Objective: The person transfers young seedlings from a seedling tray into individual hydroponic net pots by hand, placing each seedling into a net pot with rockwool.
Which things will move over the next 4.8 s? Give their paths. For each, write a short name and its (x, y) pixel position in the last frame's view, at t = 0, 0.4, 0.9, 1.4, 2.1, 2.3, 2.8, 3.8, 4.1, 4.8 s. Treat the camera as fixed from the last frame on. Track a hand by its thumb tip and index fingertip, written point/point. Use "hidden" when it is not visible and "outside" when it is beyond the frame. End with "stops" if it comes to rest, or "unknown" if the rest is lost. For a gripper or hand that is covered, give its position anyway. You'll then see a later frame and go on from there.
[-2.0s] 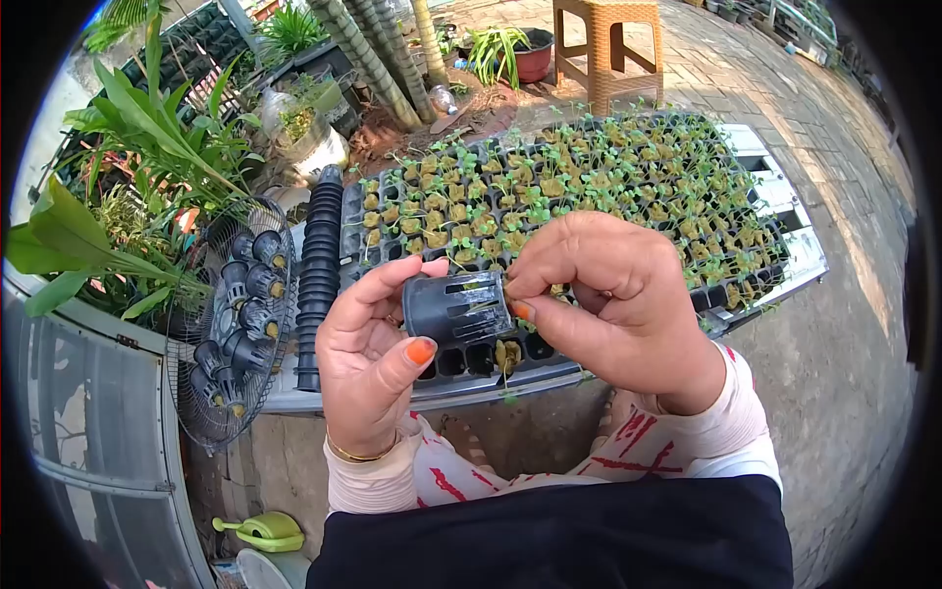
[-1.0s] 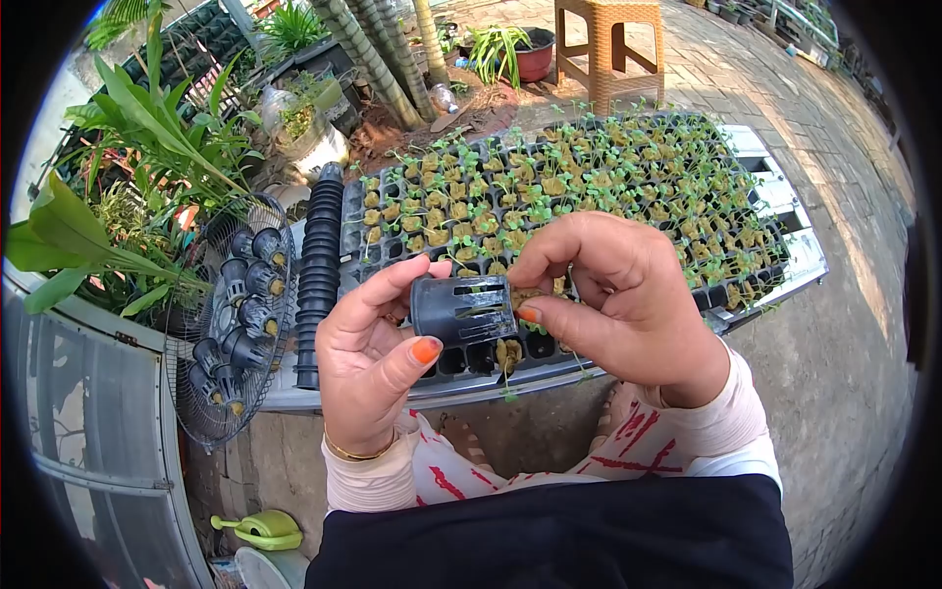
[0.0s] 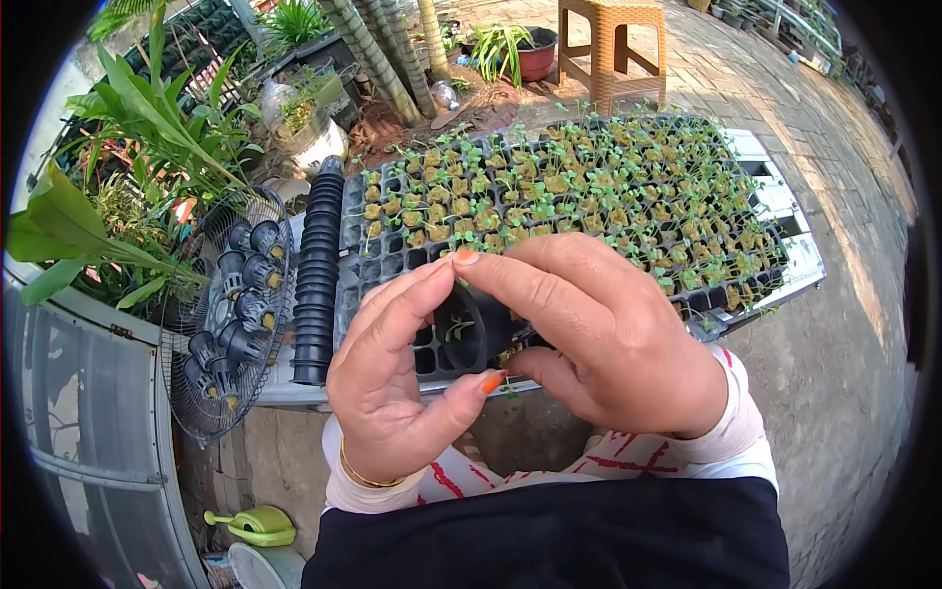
black slotted net pot: (474, 327) (555, 238) (526, 244) (528, 257) (534, 267) (534, 271) (499, 307) (227, 320) (188, 310) (263, 284)
seedling in rockwool plug: (505, 353) (538, 280) (515, 292) (513, 300) (516, 310) (515, 315) (494, 348) (266, 361) (219, 327) hidden
left hand: (497, 384)/(438, 271) (488, 331)/(478, 253) (479, 316)/(510, 279) (482, 322)/(512, 285) (487, 335)/(516, 295) (478, 340)/(492, 270) (494, 381)/(447, 263) (229, 350)/(226, 299) (180, 348)/(185, 319) (163, 360)/(169, 332)
right hand: (537, 360)/(484, 271) (562, 303)/(550, 146) (535, 284)/(520, 170) (529, 302)/(516, 190) (537, 321)/(523, 194) (534, 326)/(532, 189) (506, 371)/(508, 222) (235, 331)/(254, 287) (187, 318)/(201, 286) (260, 286)/(260, 242)

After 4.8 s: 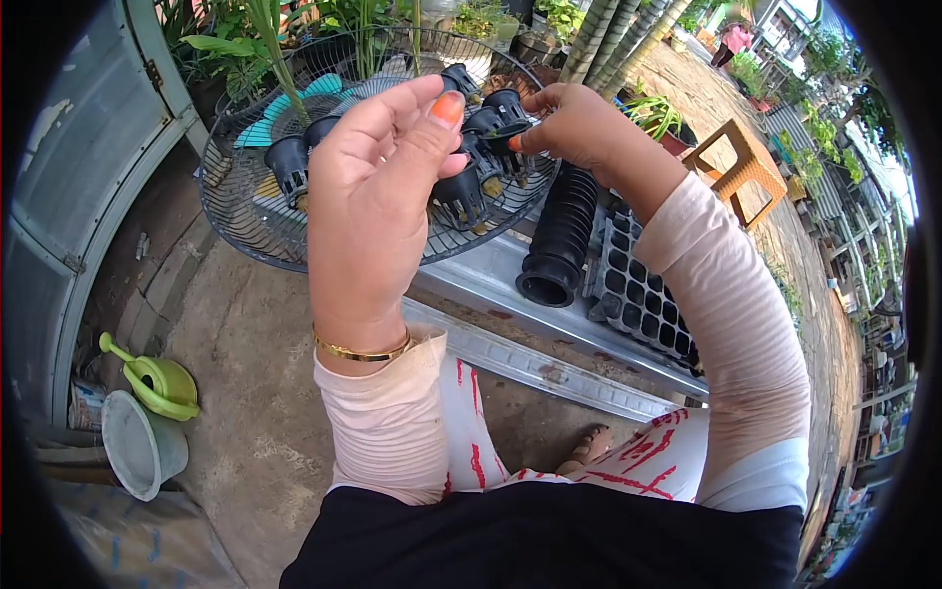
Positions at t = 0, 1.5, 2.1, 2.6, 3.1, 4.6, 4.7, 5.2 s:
thin wooden stick: hidden (830, 352) (803, 331) (766, 317) (738, 282) (717, 275) (718, 276) (743, 282)
left hand: (447, 101)/(443, 81) (712, 341)/(727, 317) (697, 315)/(714, 293) (691, 327)/(719, 281) (693, 297)/(709, 278) (731, 301)/(741, 282) (728, 304)/(738, 283) (712, 305)/(730, 283)
right hand: (512, 149)/(526, 111) (850, 388)/(832, 354) (828, 355)/(803, 349) (777, 324)/(781, 316) (755, 294)/(752, 285) (725, 280)/(717, 281) (726, 281)/(719, 282) (734, 278)/(726, 279)

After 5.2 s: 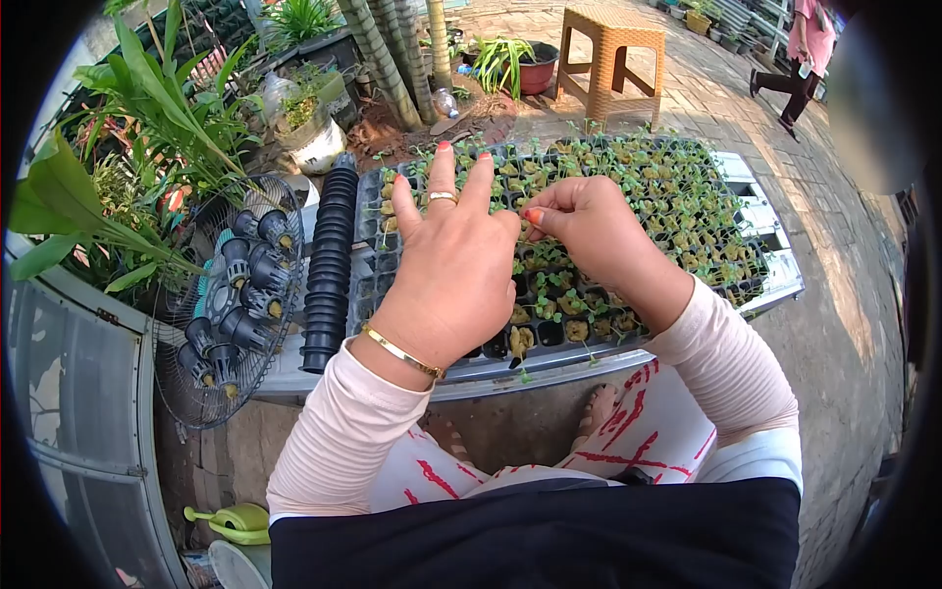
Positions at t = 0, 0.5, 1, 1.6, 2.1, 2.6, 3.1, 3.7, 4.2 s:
black slotted net pot: (321, 361) (321, 361) (321, 361) (321, 361) (321, 361) (321, 361) (322, 369) (287, 435) (420, 290)
seedling in rockwool plug: hidden hidden (505, 245) (540, 228) (573, 219) (588, 202) (581, 204) (577, 225) (586, 265)
thin wooden stick: (535, 214) (560, 202) (591, 186) hidden hidden hidden hidden hidden hidden
left hand: (496, 274)/(498, 237) (502, 267)/(501, 245) (491, 259)/(483, 239) (522, 227)/(520, 218) (351, 206)/(347, 180) (333, 367)/(298, 356) (333, 375)/(304, 364) (277, 456)/(235, 416) (360, 303)/(377, 233)
right hand: (529, 213)/(527, 219) (531, 218)/(529, 220) (614, 150)/(591, 135) (564, 271)/(571, 211) (575, 241)/(582, 198) (586, 225)/(596, 183) (579, 224)/(585, 182) (582, 251)/(583, 206) (598, 274)/(595, 250)

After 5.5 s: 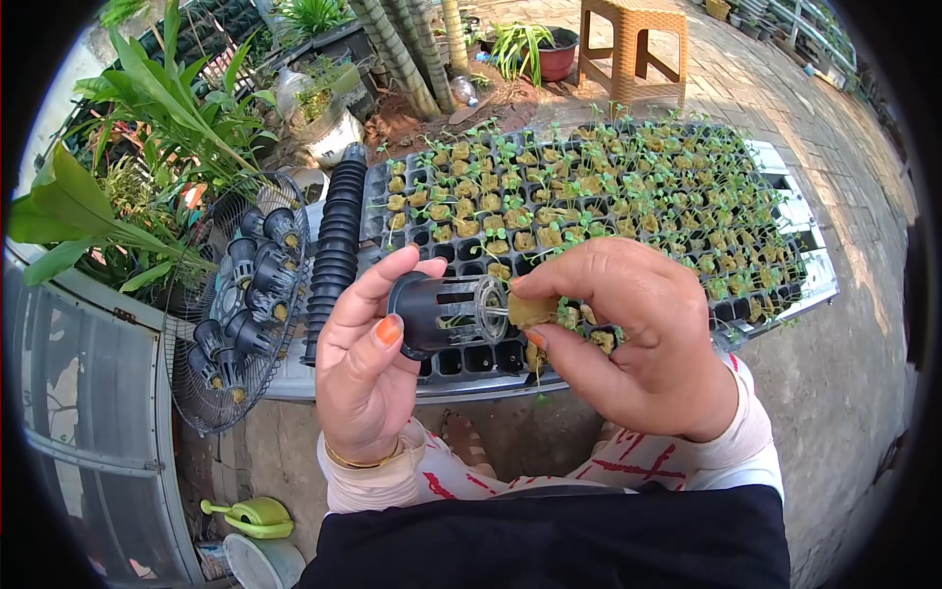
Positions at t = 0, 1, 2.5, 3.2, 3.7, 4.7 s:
black slotted net pot: (446, 314) (458, 322) (467, 328) (461, 332) (459, 332) (535, 285)
seedling in rockwool plug: (531, 308) (523, 318) (527, 324) (526, 329) (524, 327) (524, 339)
left hand: (384, 326)/(400, 247) (400, 333)/(414, 259) (414, 344)/(425, 263) (406, 341)/(416, 263) (414, 348)/(413, 263) (515, 361)/(503, 300)
right hand: (553, 326)/(526, 293) (547, 336)/(530, 305) (547, 327)/(535, 294) (553, 338)/(540, 317) (555, 359)/(546, 290) (542, 338)/(551, 232)

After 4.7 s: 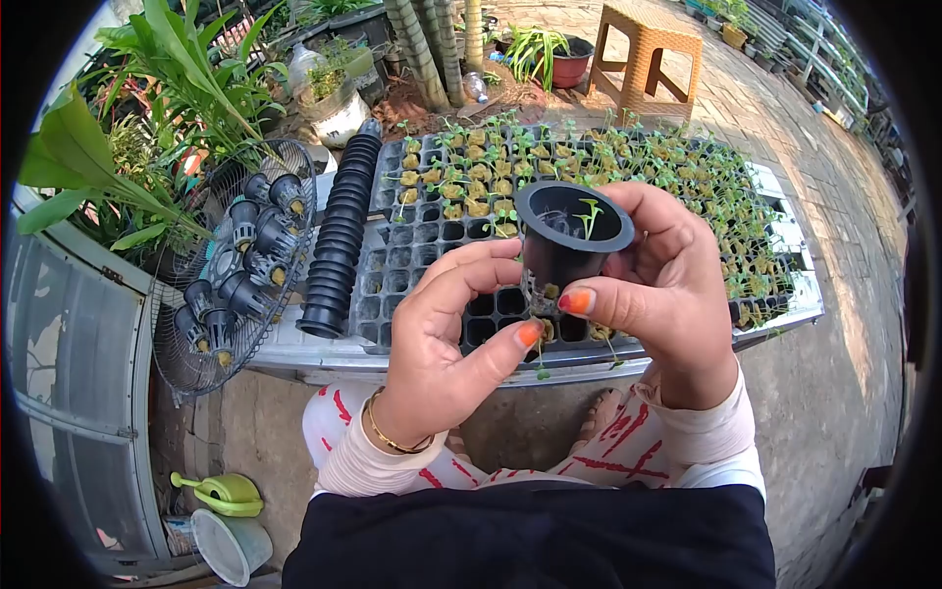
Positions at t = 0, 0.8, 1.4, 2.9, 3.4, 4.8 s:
black slotted net pot: (567, 247) (552, 251) (550, 253) (201, 228) (230, 217) (258, 187)
seedling in rockwool plug: (549, 300) (539, 297) (538, 316) (212, 242) (232, 226) hidden
left hand: (530, 329)/(521, 271) (531, 327)/(536, 301) (515, 326)/(509, 233) (123, 377)/(151, 326) (123, 369)/(149, 317) (314, 332)/(310, 327)
right hand: (570, 297)/(578, 207) (555, 279)/(569, 226) (550, 289)/(558, 230) (192, 244)/(205, 223) (206, 229)/(221, 203) (830, 245)/(795, 154)

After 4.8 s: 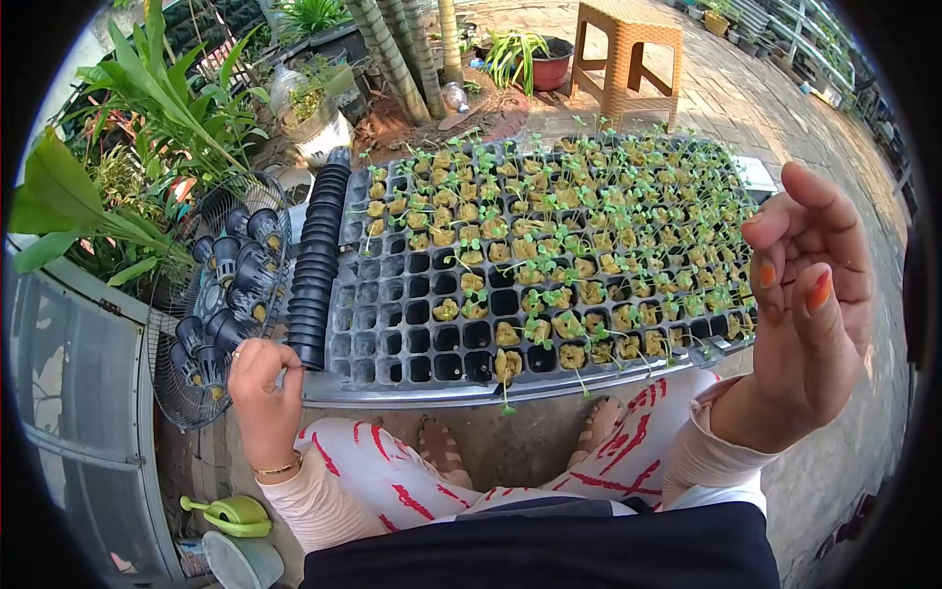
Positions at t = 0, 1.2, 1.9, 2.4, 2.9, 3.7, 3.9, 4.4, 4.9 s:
black slotted net pot: (305, 356) (304, 356) (285, 430) (354, 348) (362, 334) stops
thin wooden stick: hidden hidden hidden (603, 263) (554, 281) (559, 297) (582, 308) (559, 312) (506, 290)
left hand: (293, 369)/(288, 365) (287, 369)/(287, 360) (258, 441)/(254, 411) (338, 336)/(360, 311) (330, 333)/(306, 275) (449, 417)/(478, 363) (455, 413)/(472, 356) (451, 395)/(473, 332) (452, 377)/(462, 322)
right hand: (820, 277)/(780, 158) (762, 236)/(730, 151) (788, 208)/(698, 201) (684, 242)/(654, 245) (619, 265)/(610, 271) (618, 309)/(611, 305) (640, 319)/(633, 310) (611, 318)/(612, 312) (538, 308)/(543, 294)

